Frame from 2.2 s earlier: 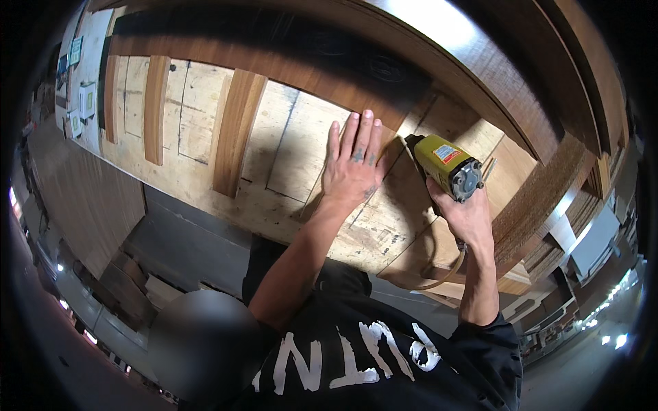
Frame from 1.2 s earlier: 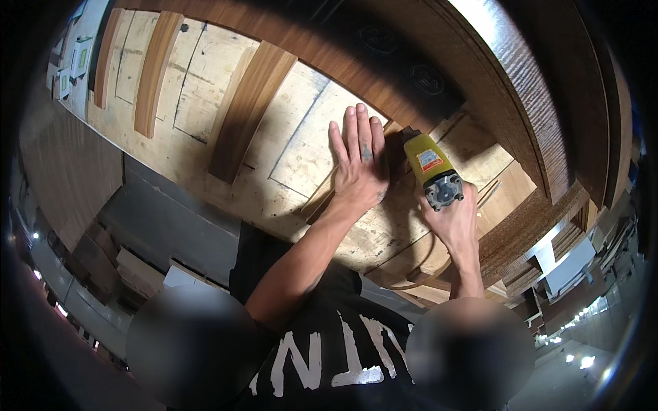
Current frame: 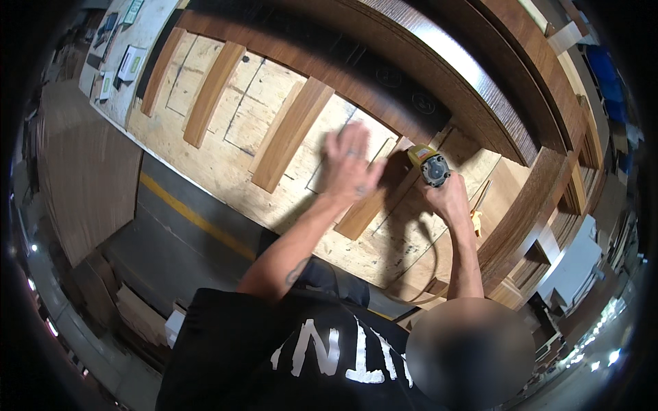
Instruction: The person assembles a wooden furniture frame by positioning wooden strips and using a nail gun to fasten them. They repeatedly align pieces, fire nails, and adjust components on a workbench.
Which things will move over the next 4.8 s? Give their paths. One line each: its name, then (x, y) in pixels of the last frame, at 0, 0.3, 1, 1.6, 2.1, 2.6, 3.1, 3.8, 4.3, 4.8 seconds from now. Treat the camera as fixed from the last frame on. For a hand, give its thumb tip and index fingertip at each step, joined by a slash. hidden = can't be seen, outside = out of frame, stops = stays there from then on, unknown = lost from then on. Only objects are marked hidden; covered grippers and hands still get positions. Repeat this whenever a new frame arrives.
yellow pneumatic nail gun: (429, 164) (434, 171) (369, 131) (374, 133) (371, 123) (362, 112) (349, 117) (317, 94) (276, 62) (279, 64)
left hand: (376, 161)/(361, 124) (319, 136)/(295, 104) (318, 142)/(305, 113) (317, 140)/(305, 112) (321, 144)/(307, 116) (322, 140)/(307, 113) (316, 131)/(309, 103) (255, 100)/(239, 69) (251, 101)/(236, 73) (249, 99)/(232, 71)
right hand: (424, 182)/(429, 178) (427, 184)/(434, 184) (360, 157)/(375, 131) (357, 161)/(376, 134) (356, 148)/(371, 130) (349, 133)/(364, 121) (338, 132)/(352, 124) (301, 111)/(318, 106) (262, 88)/(273, 70) (264, 89)/(276, 71)

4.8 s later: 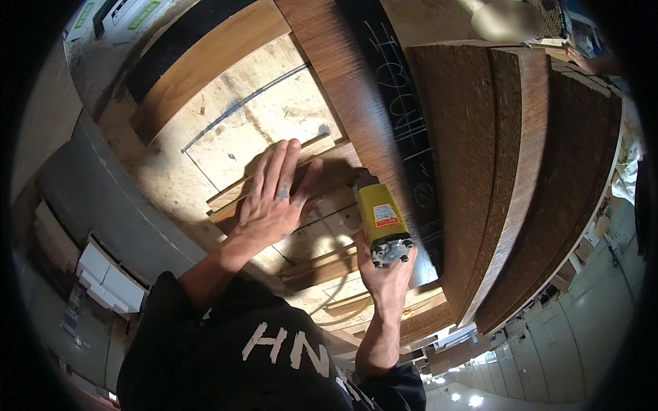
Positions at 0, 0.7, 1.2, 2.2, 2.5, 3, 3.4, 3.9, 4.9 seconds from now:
yellow pneumatic nail gun: (382, 219) (385, 205) (378, 185) (381, 190) (382, 213) (358, 179) (330, 142) (330, 151) (335, 142)
left hand: (313, 198)/(318, 159) (311, 196)/(317, 158) (313, 194)/(316, 155) (313, 157)/(311, 115) (247, 84)/(231, 19) (240, 93)/(217, 16) (234, 94)/(216, 20) stops
right hand: (354, 239)/(376, 225) (362, 225)/(371, 216) (358, 213)/(374, 207) (363, 204)/(374, 194) (355, 228)/(369, 217) (313, 165)/(336, 164) (282, 124)/(312, 121) (276, 135)/(301, 130) (276, 118)/(303, 113)

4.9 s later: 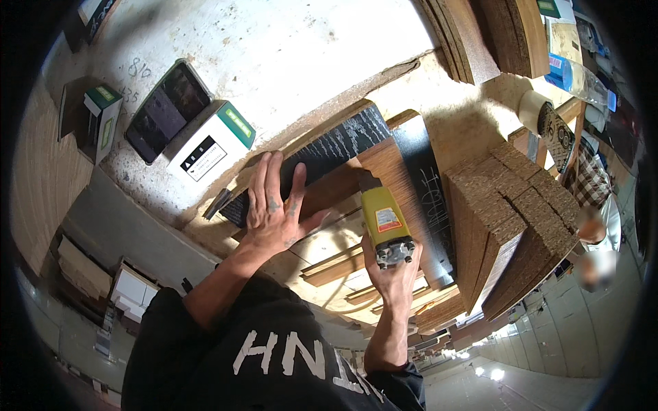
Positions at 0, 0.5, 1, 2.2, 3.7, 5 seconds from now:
yellow pneumatic nail gun: (387, 223) (378, 205) (339, 301) (410, 306) (402, 315) (402, 315)
long brown wooden strip: (503, 257) (503, 257) (503, 257) (503, 257) (426, 312) (317, 266)
left hand: (323, 209)/(303, 164) (323, 206)/(303, 161) (323, 185)/(303, 138) (273, 261)/(264, 260) (310, 261)/(309, 251) (245, 197)/(219, 174)
right hand: (363, 240)/(376, 229) (356, 237)/(378, 208) (327, 301)/(341, 290) (401, 295)/(404, 296) (379, 314)/(398, 313) (371, 301)/(385, 305)

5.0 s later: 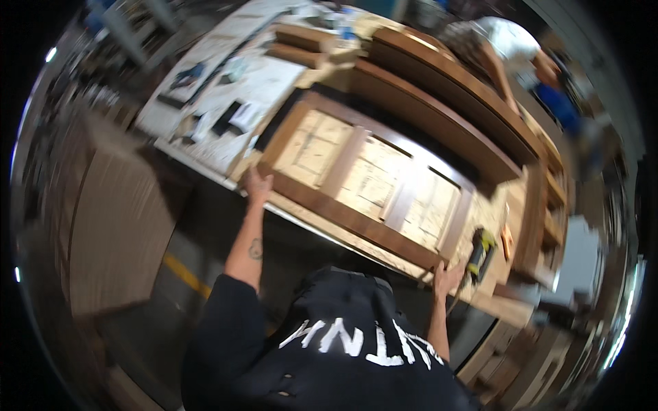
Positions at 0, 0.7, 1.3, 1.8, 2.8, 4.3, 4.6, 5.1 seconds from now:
long brown wooden strip: (347, 219) (354, 225) (355, 227) (348, 224) (357, 231) stops
left hand: (276, 176)/(258, 163) (260, 166)/(247, 154) (262, 165)/(252, 155) (263, 164)/(255, 155) (420, 270)/(432, 252) (421, 275)/(434, 256) stops
right hand: (443, 266)/(461, 261) (443, 269)/(452, 261) (443, 270)/(451, 262) (444, 270)/(451, 262) (438, 274)/(446, 258) (440, 281)/(443, 260) (441, 283)/(444, 261) (470, 262)/(485, 252)

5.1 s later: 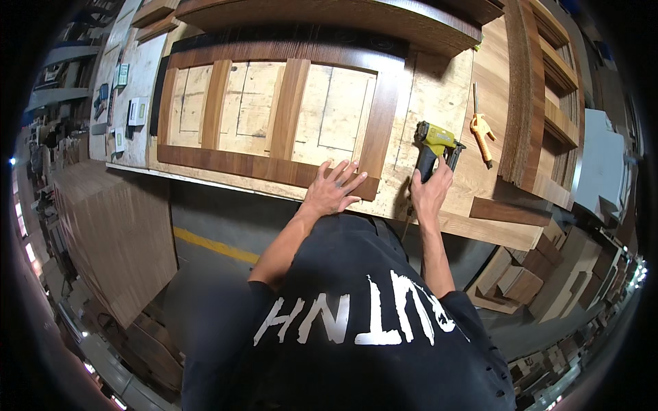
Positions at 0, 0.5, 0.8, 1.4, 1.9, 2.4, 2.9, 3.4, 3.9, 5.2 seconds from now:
yellow pneumatic nail gun: (434, 149) (432, 190) (397, 197) (395, 194) (396, 193) (395, 194) (396, 194) (395, 193) (391, 191) (309, 161)
long brown wooden strip: (262, 169) (260, 168) (260, 167) (260, 168) (258, 167) (258, 167) (258, 167) (258, 167) (257, 166) (248, 163)
right hand: (420, 172)/(442, 156) (418, 206)/(428, 189) (395, 212)/(400, 201) (394, 209)/(400, 202) (395, 209)/(400, 200) (395, 210)/(400, 202) (397, 209)/(400, 199) (397, 208)/(401, 199) (394, 207)/(394, 194) (307, 178)/(322, 177)

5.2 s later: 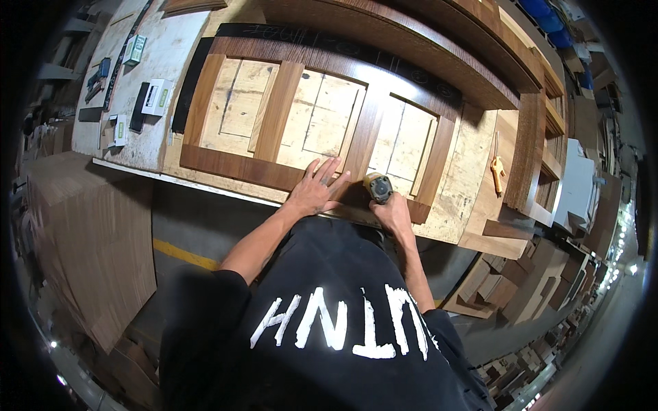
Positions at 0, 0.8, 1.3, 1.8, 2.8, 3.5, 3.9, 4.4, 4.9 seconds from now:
yellow pneumatic nail gun: (377, 187) (377, 205) (374, 203) (376, 204) (366, 199) (370, 203) (327, 180) (294, 164) (294, 181)
right hand: (373, 203)/(382, 202) (374, 217)/(378, 205) (377, 216)/(379, 201) (377, 217)/(381, 202) (367, 211)/(370, 197) (368, 213)/(373, 204) (322, 194)/(332, 185) (290, 179)/(302, 175) (290, 194)/(297, 179)

